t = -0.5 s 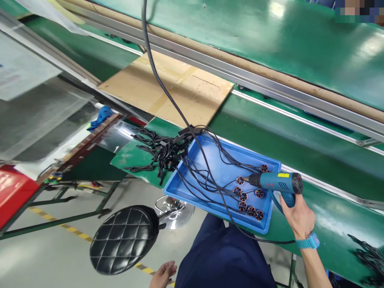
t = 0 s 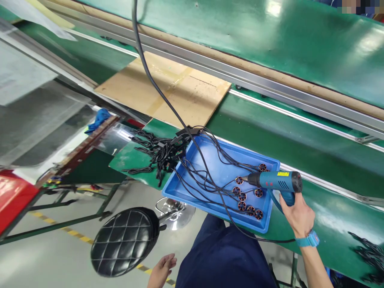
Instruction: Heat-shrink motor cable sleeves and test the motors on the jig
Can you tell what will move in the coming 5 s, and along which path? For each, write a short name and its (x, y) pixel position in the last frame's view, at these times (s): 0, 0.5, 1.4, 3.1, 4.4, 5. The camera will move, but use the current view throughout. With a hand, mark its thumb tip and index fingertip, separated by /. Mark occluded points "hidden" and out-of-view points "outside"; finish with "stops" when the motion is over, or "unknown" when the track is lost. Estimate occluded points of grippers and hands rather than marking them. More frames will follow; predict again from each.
teal heat gun: (281, 182) (331, 212) hidden hidden hidden hidden
thick black heat gun power cord: (165, 98) (165, 98) (165, 98) (165, 98) (218, 118) (282, 11)
left hand: (170, 256)/(174, 256) (186, 225)/(185, 223) (224, 176)/(222, 170) (200, 161)/(198, 154) (179, 48)/(188, 78) outside
right hand: (281, 194)/(294, 187) (322, 220)/(324, 227) (268, 202)/(267, 200) unknown

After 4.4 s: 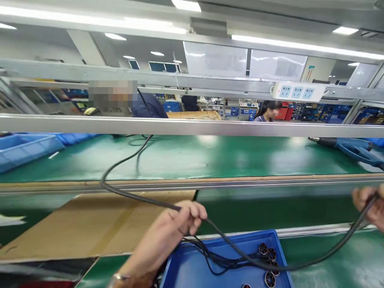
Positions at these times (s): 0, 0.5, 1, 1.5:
thick black heat gun power cord: (219, 232) (229, 140) (211, 144) (211, 144)
left hand: (192, 206)/(196, 217) (205, 145)/(209, 146) (196, 236)/(201, 250) (215, 261)/(220, 249)
right hand: (374, 188)/(358, 194) (294, 148)/(288, 155) (276, 234)/(273, 233) (276, 249)/(271, 242)

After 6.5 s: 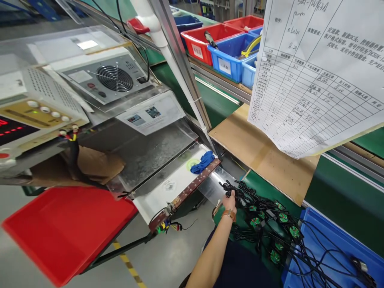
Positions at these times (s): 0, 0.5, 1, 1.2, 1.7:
small motor with black cable: (231, 190) (135, 264) (148, 189) (149, 192) (155, 190)
left hand: (234, 188)/(231, 193) (131, 258)/(153, 244) (131, 252)/(152, 251) (143, 237)/(161, 234) (158, 220)/(172, 220)

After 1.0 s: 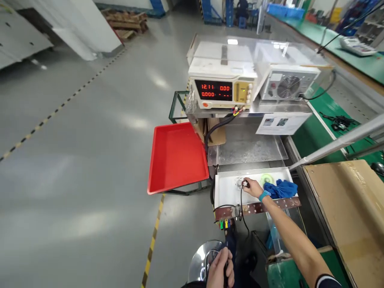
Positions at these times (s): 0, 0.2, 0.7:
small motor with black cable: (245, 184) (237, 182) (237, 181)
left hand: (228, 247)/(233, 258) (230, 231)/(236, 238) (237, 219)/(241, 226)

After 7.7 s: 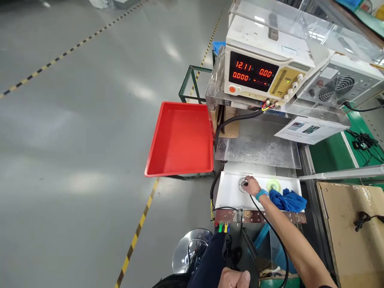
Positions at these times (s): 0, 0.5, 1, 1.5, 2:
right hand: (245, 186)/(245, 181) (245, 185)/(243, 183) (238, 255)/(241, 267) outside outside

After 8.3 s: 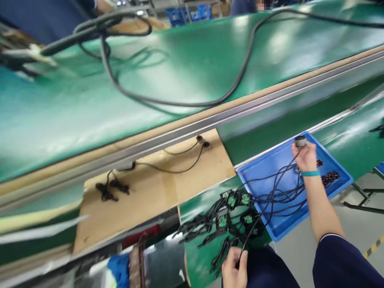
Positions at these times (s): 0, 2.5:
small motor with black cable: (300, 142) outside
right hand: (304, 140)/(295, 141) outside

